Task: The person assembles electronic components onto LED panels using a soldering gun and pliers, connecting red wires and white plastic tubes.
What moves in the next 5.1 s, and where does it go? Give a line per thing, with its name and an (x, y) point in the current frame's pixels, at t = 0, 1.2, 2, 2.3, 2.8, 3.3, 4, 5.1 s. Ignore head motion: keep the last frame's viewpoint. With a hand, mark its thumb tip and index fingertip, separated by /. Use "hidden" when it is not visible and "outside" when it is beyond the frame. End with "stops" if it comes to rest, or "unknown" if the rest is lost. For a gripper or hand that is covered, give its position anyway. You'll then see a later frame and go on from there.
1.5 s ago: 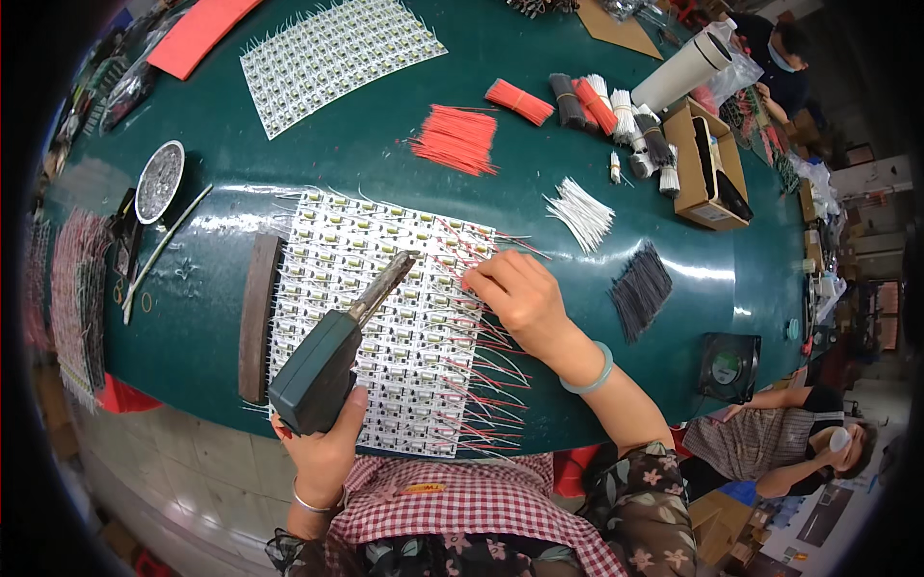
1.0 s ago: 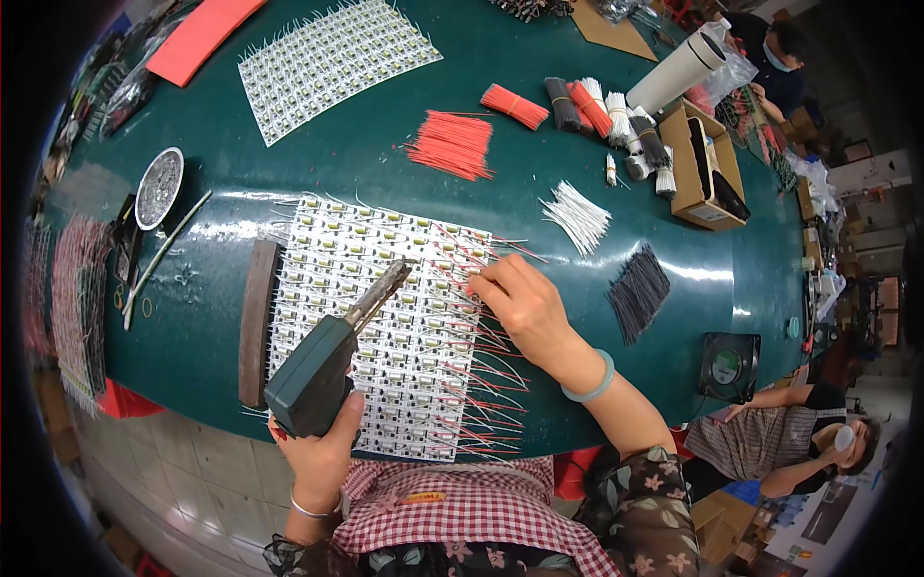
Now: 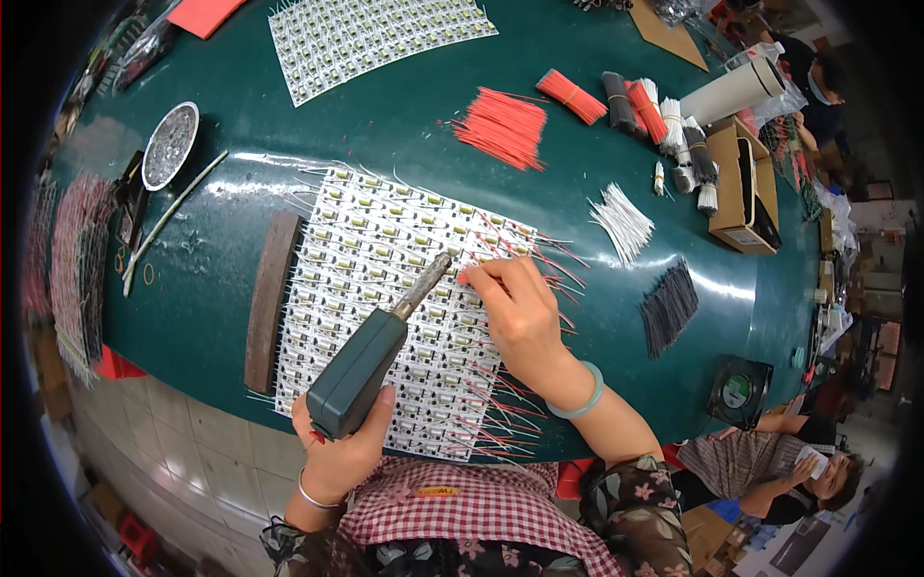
dark green soldering gun: (372, 346) (371, 361) (376, 376) (385, 375) (372, 385) (367, 390) (383, 394) (370, 414)
small bunch of red wires: (468, 271) (464, 280) (463, 296) (460, 298) (460, 296) (462, 308) (456, 315) (450, 332)
left hand: (392, 397)/(374, 379) (384, 406)/(373, 387) (386, 420)/(376, 407) (388, 418)/(379, 404) (381, 428)/(374, 415) (378, 434)/(369, 417) (385, 437)/(377, 428) (379, 453)/(371, 440)
right hand: (488, 295)/(474, 273) (484, 301)/(474, 280) (482, 321)/(472, 296) (482, 320)/(471, 295) (478, 320)/(468, 299) (480, 332)/(469, 310) (472, 339)/(462, 316) (468, 357)/(458, 334)

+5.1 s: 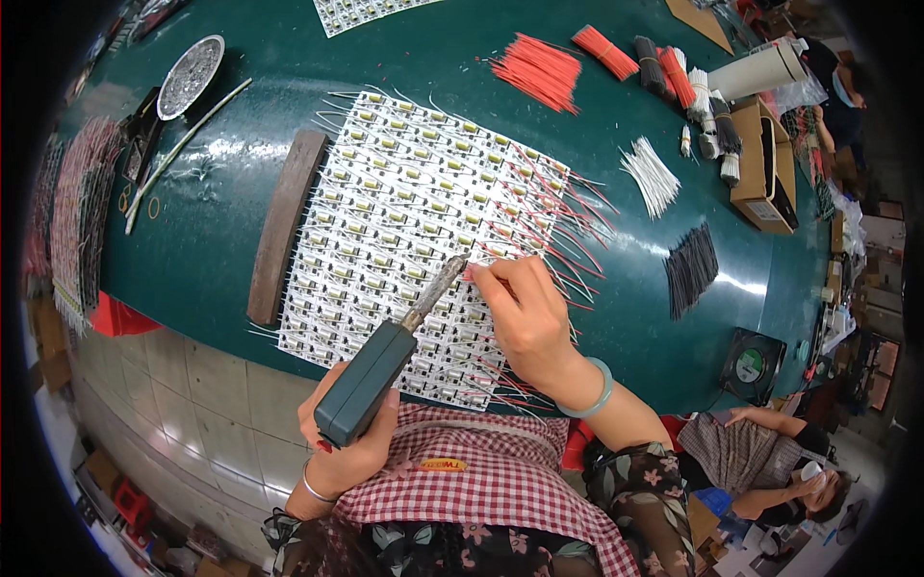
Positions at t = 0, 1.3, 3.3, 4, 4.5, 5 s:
dark green soldering gun: (381, 355) (374, 368) (378, 392) (373, 397) (366, 403) (382, 389)
small bunch of red wires: (475, 268) (476, 275) (463, 307) (463, 306) (460, 324) (463, 309)
left hand: (388, 399)/(381, 384) (386, 412)/(376, 391) (382, 429)/(374, 411) (382, 434)/(375, 415) (377, 439)/(367, 420) (384, 427)/(378, 413)
right hand: (491, 297)/(484, 268) (495, 301)/(486, 274) (479, 333)/(469, 310) (477, 330)/(470, 309) (475, 347)/(468, 327) (477, 333)/(469, 312)

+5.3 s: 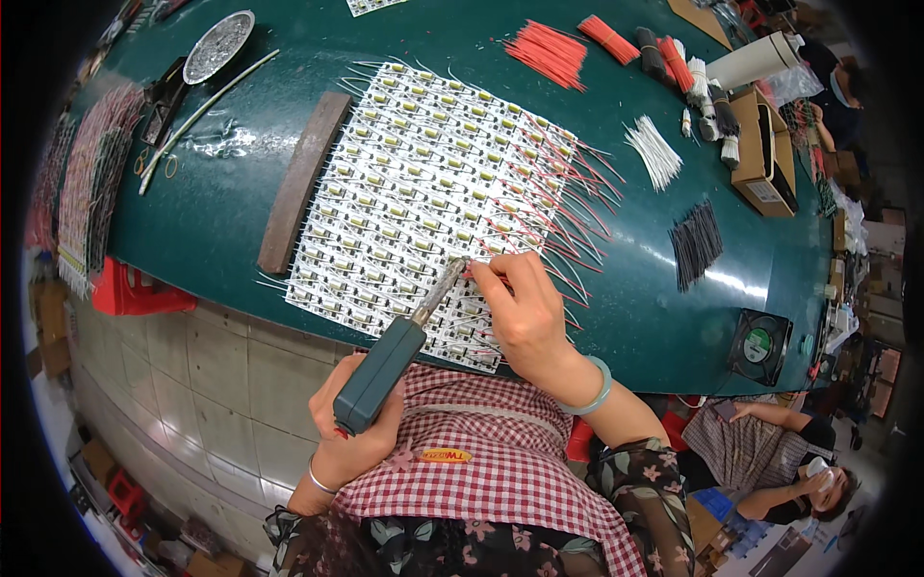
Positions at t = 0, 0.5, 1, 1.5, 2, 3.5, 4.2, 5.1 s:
dark green soldering gun: (394, 348) (378, 357) (374, 370) (382, 367) (365, 376) (355, 395) (367, 398) (346, 416)
small bunch of red wires: (474, 265) (473, 265) (469, 282) (466, 284) (467, 283) (461, 301) (459, 317) (454, 321)
left hand: (392, 386)/(388, 372) (386, 398)/(380, 379) (382, 410)/(373, 388) (386, 403)/(377, 385) (378, 413)/(367, 394) (371, 426)/(363, 409) (375, 432)/(366, 416) (362, 440)/(354, 427)
right hand: (487, 291)/(480, 265) (491, 294)/(480, 265) (485, 308)/(476, 281) (478, 309)/(474, 284) (483, 313)/(474, 285) (477, 324)/(466, 300) (474, 335)/(463, 317) (474, 340)/(463, 316)

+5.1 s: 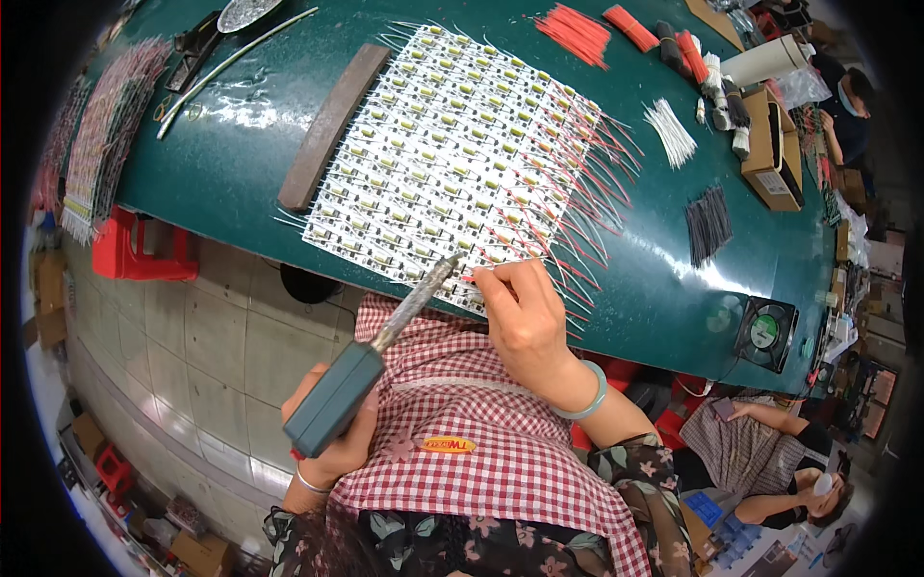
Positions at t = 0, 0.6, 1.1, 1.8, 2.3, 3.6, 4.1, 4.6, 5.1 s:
dark green soldering gun: (351, 374) (348, 375) (368, 376) (355, 382) (360, 374) (356, 369) (357, 331) (361, 310) (381, 269)
small bunch of red wires: (474, 274) (478, 281) (470, 292) (467, 292) (472, 292) (474, 295) (641, 192) (597, 43) hidden
left hand: (365, 401)/(358, 385) (365, 406)/(356, 386) (373, 408)/(363, 389) (369, 413)/(360, 396) (371, 410)/(361, 388) (374, 400)/(361, 382) (373, 367)/(361, 351) (386, 346)/(368, 331) (392, 307)/(380, 290)
right hand: (493, 297)/(484, 268) (494, 312)/(482, 284) (489, 314)/(474, 293) (485, 313)/(474, 294) (486, 315)/(474, 294) (490, 315)/(481, 297) (648, 202)/(651, 196) (605, 61)/(599, 48) (666, 136)/(660, 132)

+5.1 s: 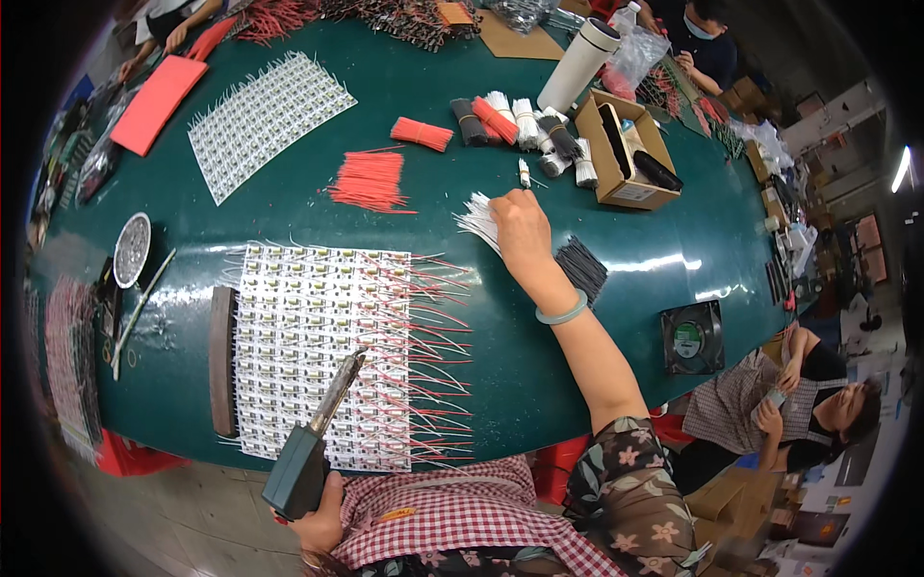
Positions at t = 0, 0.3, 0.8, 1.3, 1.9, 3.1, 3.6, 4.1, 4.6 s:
dark green soldering gun: (306, 450) (294, 449) (224, 400) (228, 304) hidden (279, 337) (297, 330) (308, 326) (295, 332)
small bunch of white wires: hidden (490, 209) (457, 208) (472, 188) (435, 226) (371, 250) (368, 263) stops
left hand: (325, 476)/(313, 464) (323, 473)/(303, 455) (309, 430)/(295, 408) (245, 423)/(239, 407) (275, 380)/(266, 355) (304, 376)/(282, 357) (308, 368)/(298, 358) (313, 360)/(305, 350) (306, 365)/(297, 352)
right hand: (502, 215)/(494, 214) (502, 214)/(493, 209) (464, 221)/(464, 220) (475, 211)/(474, 200) (453, 262)/(450, 255) (400, 274)/(376, 249) (389, 288)/(370, 262) stops

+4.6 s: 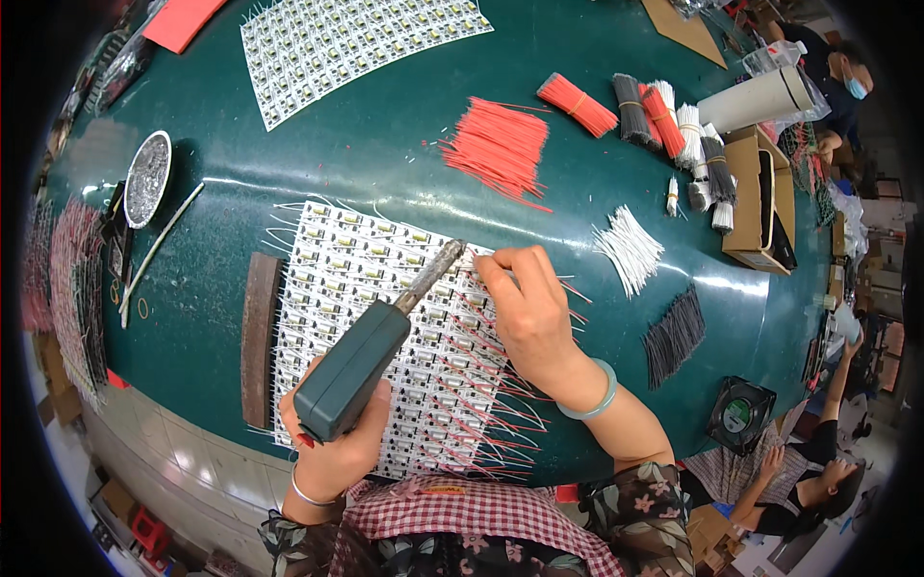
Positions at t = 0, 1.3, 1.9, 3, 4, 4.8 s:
dark green soldering gun: (370, 339) (375, 358) (385, 356) (382, 356) (365, 362) (386, 352)
small bunch of white wires: (478, 255) (474, 276) (474, 276) (475, 275) (490, 285) (474, 275)
left hand: (382, 385)/(371, 367) (385, 405)/(372, 386) (388, 401)/(375, 391) (385, 402)/(379, 386) (383, 409)/(369, 400) (388, 398)/(379, 385)
right hand: (498, 292)/(485, 260) (496, 310)/(481, 278) (493, 310)/(480, 277) (491, 308)/(480, 278) (513, 320)/(501, 289) (491, 308)/(480, 276)

